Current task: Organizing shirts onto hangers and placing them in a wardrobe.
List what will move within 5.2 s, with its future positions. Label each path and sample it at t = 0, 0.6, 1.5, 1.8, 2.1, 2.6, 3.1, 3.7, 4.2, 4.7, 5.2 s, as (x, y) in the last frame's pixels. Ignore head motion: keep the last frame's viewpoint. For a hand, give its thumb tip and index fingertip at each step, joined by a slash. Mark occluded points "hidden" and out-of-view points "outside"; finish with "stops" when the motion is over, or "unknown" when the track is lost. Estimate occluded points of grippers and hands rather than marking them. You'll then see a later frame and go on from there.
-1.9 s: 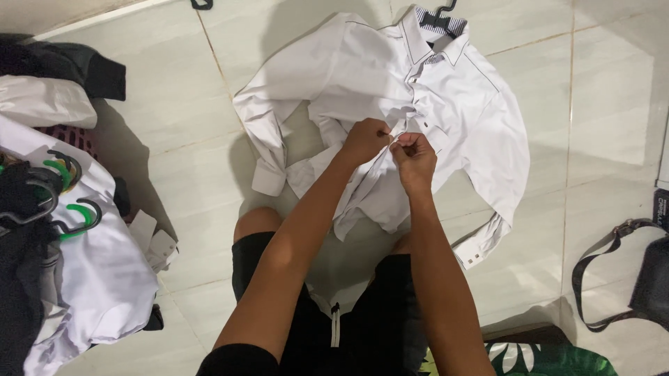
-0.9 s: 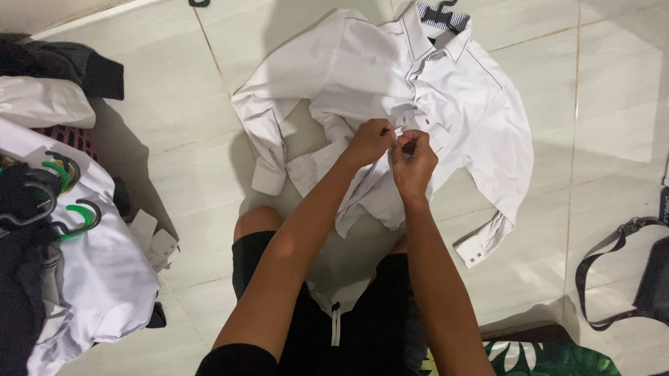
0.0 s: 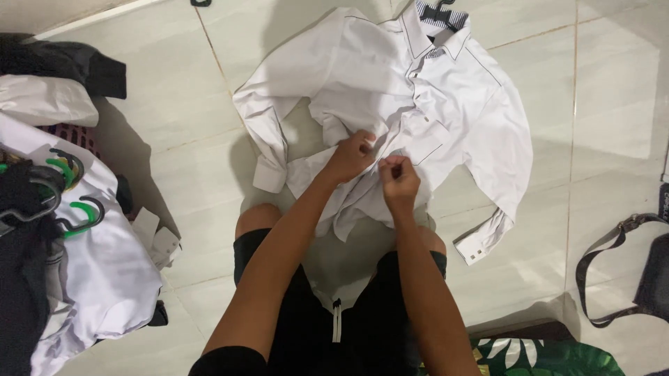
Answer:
white shirt on black hanger: (402, 110) (399, 121) (397, 123) (396, 124) (397, 124) (398, 122) (399, 121) (397, 121) (396, 120) (396, 120) (396, 114)
left hand: (374, 156)/(373, 141) (352, 170)/(352, 169) (365, 176)/(364, 163) (366, 177)/(366, 160) (366, 176)/(367, 158) (367, 172)/(369, 156) (368, 172)/(371, 159) (380, 173)/(371, 152) (374, 165)/(371, 149) (376, 161)/(374, 146) (360, 183)/(354, 174)
right hand: (383, 162)/(387, 161) (376, 179)/(377, 183) (377, 176)/(379, 176) (378, 173)/(380, 174) (379, 172)/(380, 173) (380, 179)/(381, 172) (375, 176)/(380, 174) (377, 173)/(386, 170) (375, 173)/(386, 166) (386, 165)/(387, 164) (363, 181)/(372, 180)

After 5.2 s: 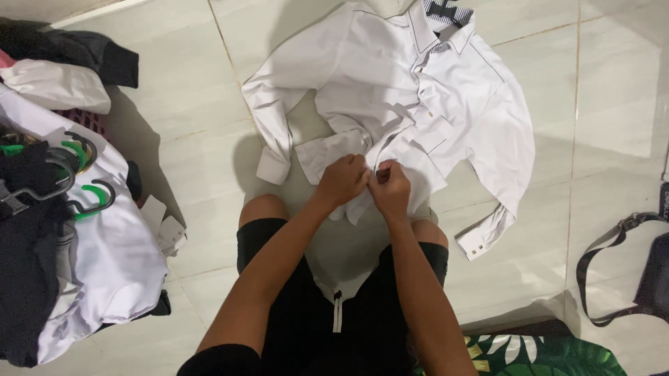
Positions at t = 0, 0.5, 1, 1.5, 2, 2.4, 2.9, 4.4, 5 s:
left hand: (367, 172)/(361, 164) (356, 169)/(351, 154) (359, 170)/(359, 150) (359, 167)/(362, 145) (368, 173)/(367, 150) (365, 171)/(368, 151) (366, 170)/(368, 151) (371, 159)/(367, 145) (373, 159)/(370, 140)
right hand: (370, 170)/(379, 170) (381, 170)/(381, 171) (373, 181)/(381, 162) (374, 169)/(383, 159) (374, 171)/(383, 161) (376, 171)/(384, 161) (381, 175)/(385, 162) (374, 166)/(382, 154) (384, 160)/(386, 157)

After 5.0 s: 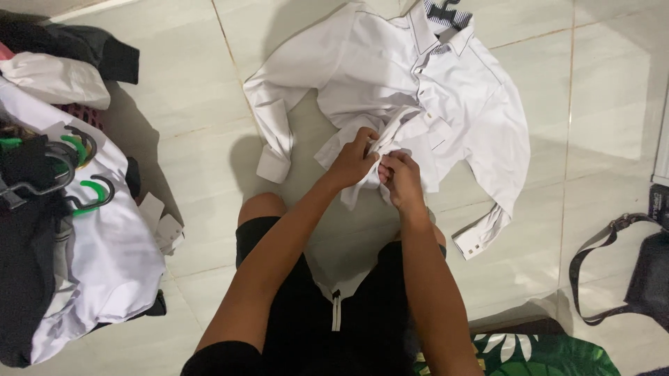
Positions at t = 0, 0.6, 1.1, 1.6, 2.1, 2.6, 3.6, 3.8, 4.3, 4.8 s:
white shirt on black hanger: (408, 99) (397, 113) (386, 136) (392, 154) (475, 140) hidden outside outside outside hidden
left hand: (376, 156)/(373, 137) (330, 172)/(331, 152) (330, 71)/(326, 53) (349, 81)/(342, 61) (378, 75)/(380, 15) unknown
right hand: (386, 157)/(388, 155) (422, 148)/(421, 148) (476, 113)/(494, 86) (453, 133)/(468, 121) outside unknown

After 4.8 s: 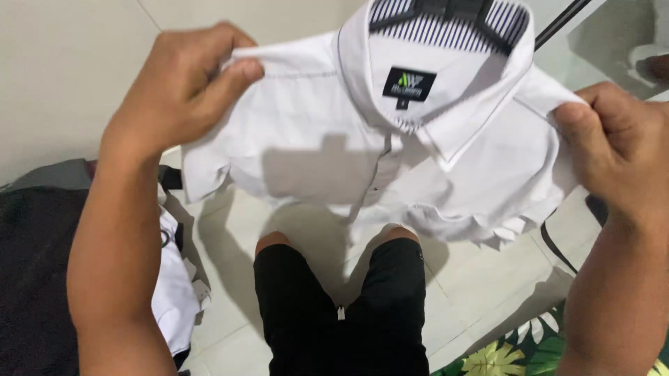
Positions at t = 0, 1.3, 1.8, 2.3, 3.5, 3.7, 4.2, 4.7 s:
white shirt on black hanger: (387, 151) (347, 109) (353, 122) (347, 125) (350, 141) (348, 120) stops
left hand: (262, 68)/(254, 66) (361, 132)/(354, 103) (366, 147)/(362, 109) (382, 139)/(389, 94) (382, 155)/(383, 130) (370, 126)/(370, 99) (362, 119)/(354, 82) (367, 122)/(363, 91)
right hand: (553, 99)/(556, 115) (434, 114)/(439, 102) (480, 129)/(485, 135) (519, 184)/(519, 183) (459, 160)/(474, 152) (373, 140)/(389, 119) (374, 161)/(386, 133) (371, 117)/(383, 96)

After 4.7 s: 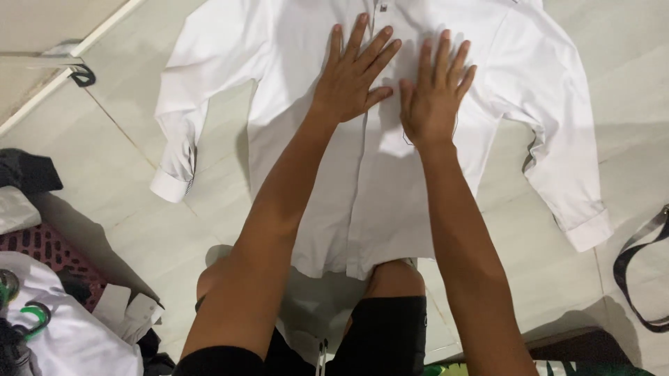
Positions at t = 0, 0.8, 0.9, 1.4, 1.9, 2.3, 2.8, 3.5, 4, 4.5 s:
left hand: (395, 94)/(398, 41) (336, 204)/(311, 169) (321, 250)/(297, 222) (339, 266)/(300, 240) (308, 239)/(284, 217) (309, 91)/(308, 47) (315, 97)/(315, 49) (309, 77)/(271, 11) (335, 29)/outside (340, 13)/outside
right hand: (403, 85)/(434, 47) (364, 106)/(386, 64) (360, 106)/(383, 64) (294, 179)/(278, 134) (310, 258)/(296, 226) (311, 182)/(301, 141) (307, 221)/(306, 179) (456, 46)/(499, 4) outside (459, 15)/outside

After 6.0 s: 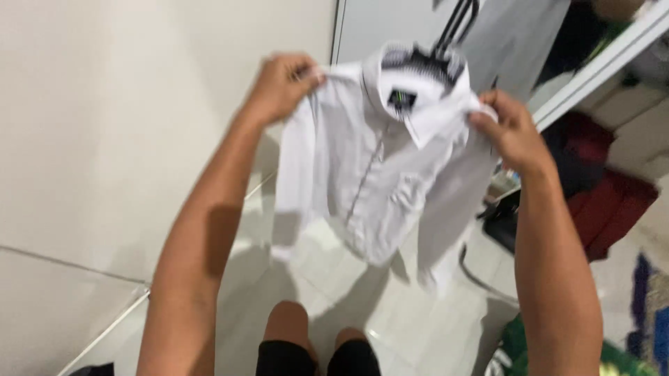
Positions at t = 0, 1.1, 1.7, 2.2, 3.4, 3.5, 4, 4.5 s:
white shirt on black hanger: (382, 157) (446, 130) (453, 134) (444, 128) outside outside outside outside
white wardrobe door: (382, 26) (349, 36) (342, 39) (339, 41) outside stops
left hand: (324, 76)/(319, 76) (390, 63)/(384, 45) (381, 89)/(372, 76) (371, 91)/(370, 97) outside outside outside outside
right hand: (470, 114)/(473, 106) (504, 127)/(508, 126) (505, 120)/(508, 118) (501, 115)/(505, 114) outside outside outside outside

